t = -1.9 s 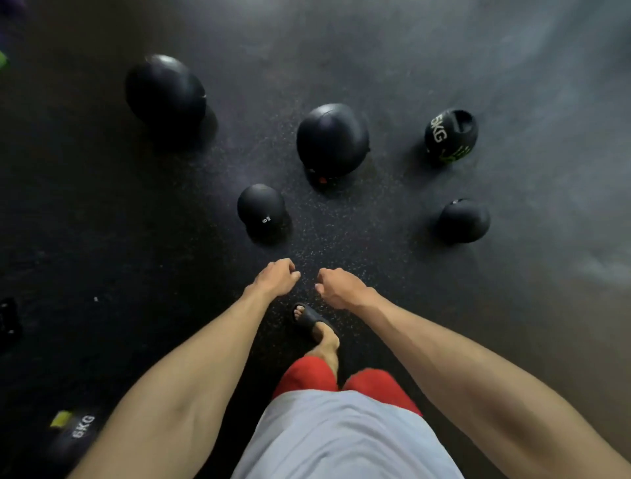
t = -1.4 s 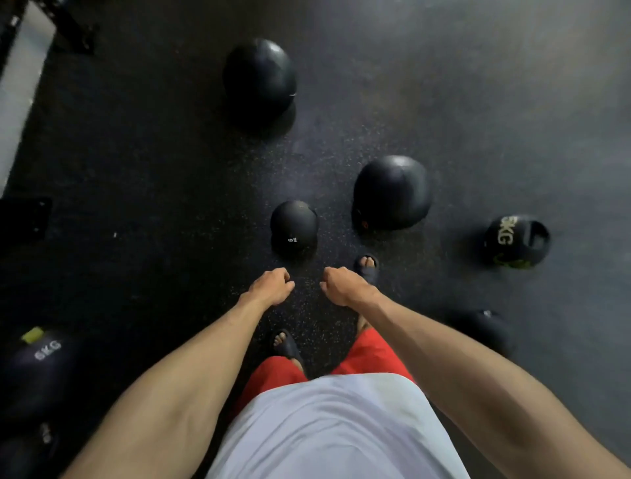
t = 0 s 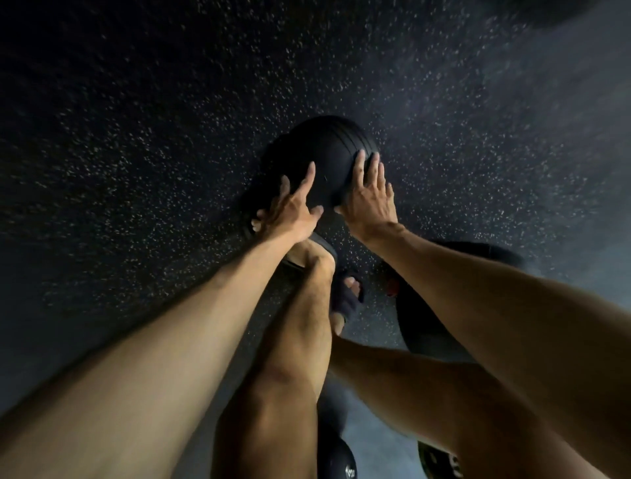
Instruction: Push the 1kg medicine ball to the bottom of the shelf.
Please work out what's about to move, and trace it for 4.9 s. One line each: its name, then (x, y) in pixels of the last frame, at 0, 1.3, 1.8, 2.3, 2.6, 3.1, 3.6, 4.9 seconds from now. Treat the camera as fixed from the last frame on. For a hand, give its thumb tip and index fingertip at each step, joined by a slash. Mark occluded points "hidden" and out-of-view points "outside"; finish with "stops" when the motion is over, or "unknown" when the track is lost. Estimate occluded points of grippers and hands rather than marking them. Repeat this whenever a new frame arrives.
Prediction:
small black 1kg medicine ball: (330, 164) (236, 11) outside outside outside outside outside outside
left hand: (317, 203)/(305, 161) (221, 5)/(174, 14) outside outside outside outside outside outside
right hand: (336, 204)/(364, 149) outside (229, 11)/outside outside outside outside outside outside

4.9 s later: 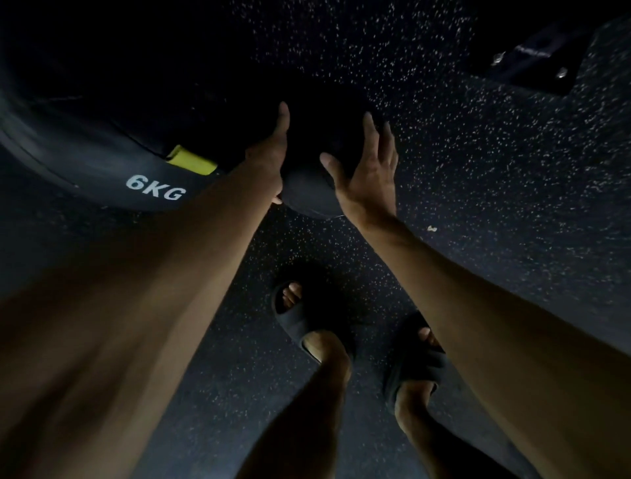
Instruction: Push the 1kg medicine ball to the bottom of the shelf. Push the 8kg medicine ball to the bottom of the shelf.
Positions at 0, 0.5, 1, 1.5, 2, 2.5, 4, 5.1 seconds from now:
small black 1kg medicine ball: (321, 166) (322, 136) (322, 153) (322, 153) (322, 153) hidden hidden hidden
left hand: (290, 96)/(274, 148) (307, 103)/(277, 143) (367, 172)/(335, 150) unknown
right hand: (324, 153)/(371, 118) (316, 74)/(364, 56) (466, 218)/(457, 208) unknown

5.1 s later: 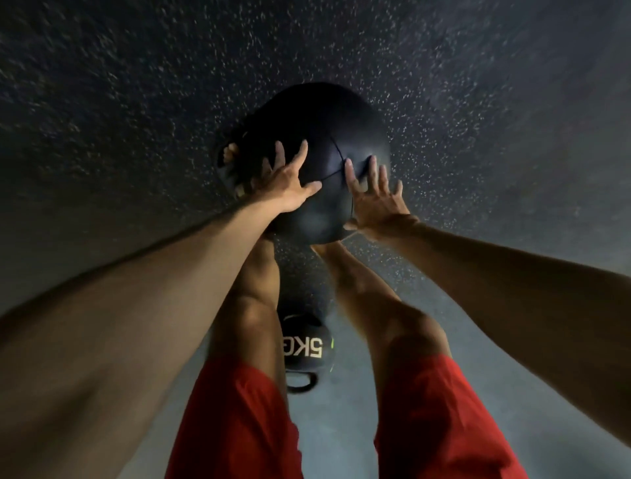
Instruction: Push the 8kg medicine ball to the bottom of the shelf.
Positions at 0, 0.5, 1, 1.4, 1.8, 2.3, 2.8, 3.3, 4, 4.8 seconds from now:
large black 8kg medicine ball with red tabs: (315, 163) (296, 115) (269, 67) (247, 11) outside outside outside outside outside hidden
left hand: (315, 182)/(302, 138) (311, 176)/(271, 92) (260, 77)/outside outside outside outside outside outside outside unknown
right hand: (342, 225)/(352, 159) (296, 115)/(322, 43) (272, 56)/(300, 1) (255, 31)/outside outside outside outside outside outside unknown

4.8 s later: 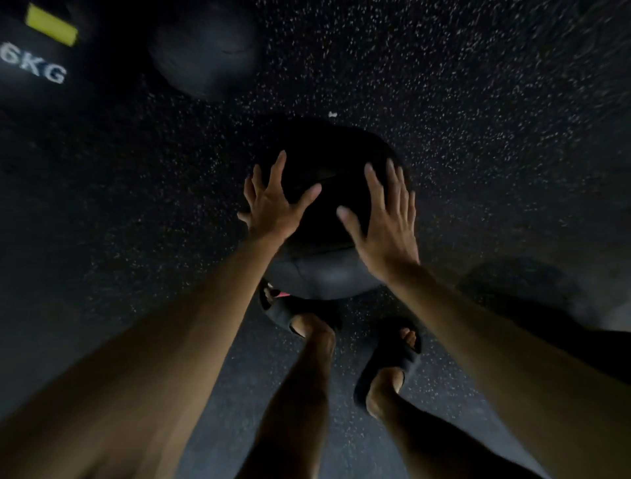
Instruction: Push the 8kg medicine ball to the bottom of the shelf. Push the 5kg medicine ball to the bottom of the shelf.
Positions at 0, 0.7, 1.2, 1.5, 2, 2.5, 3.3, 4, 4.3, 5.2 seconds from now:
large black 8kg medicine ball with red tabs: (327, 212) (359, 103) (368, 32) outside outside outside hidden hidden hidden hidden
left hand: (318, 182)/(282, 149) (346, 105)/(300, 67) outside outside outside outside unknown
right hand: (342, 209)/(372, 169) (369, 46)/(388, 44) (391, 54)/outside outside outside outside unknown

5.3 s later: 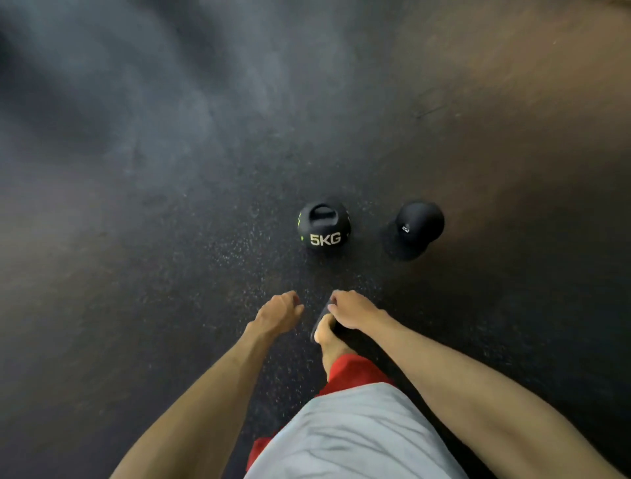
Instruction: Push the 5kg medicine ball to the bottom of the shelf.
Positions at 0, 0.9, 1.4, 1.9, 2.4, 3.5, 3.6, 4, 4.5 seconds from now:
black 5kg medicine ball with handles and green handprints: (323, 227) (323, 227) (323, 227) (323, 227) (325, 226) (349, 279) (350, 284) (361, 303) (371, 337)
left hand: (301, 305)/(295, 304) (336, 167)/(334, 171) (320, 161)/(319, 161) (317, 175)/(319, 176) (337, 207)/(346, 207) (357, 284)/(370, 290) (363, 291)/(373, 296) (360, 284)/(382, 297) (393, 343)/(401, 355)
right hand: (332, 304)/(335, 304) (342, 189)/(342, 200) (305, 184)/(301, 192) (299, 190)/(296, 195) (313, 201)/(313, 214) (340, 263)/(336, 283) (342, 267)/(338, 290) (362, 315)/(351, 327) (374, 326)/(364, 352)

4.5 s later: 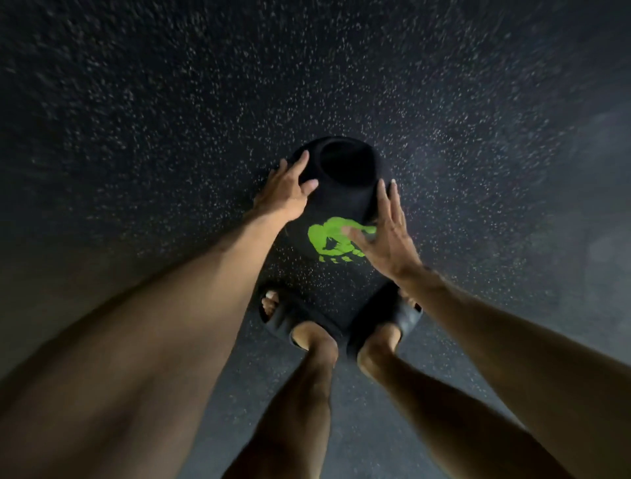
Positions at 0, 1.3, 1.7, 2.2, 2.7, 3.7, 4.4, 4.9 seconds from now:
black 5kg medicine ball with handles and green handprints: (333, 200) outside outside outside outside outside outside outside
left hand: (309, 176)/(299, 147) (371, 6)/outside outside outside outside outside outside outside
right hand: (341, 223)/(379, 180) outside outside outside outside outside outside outside

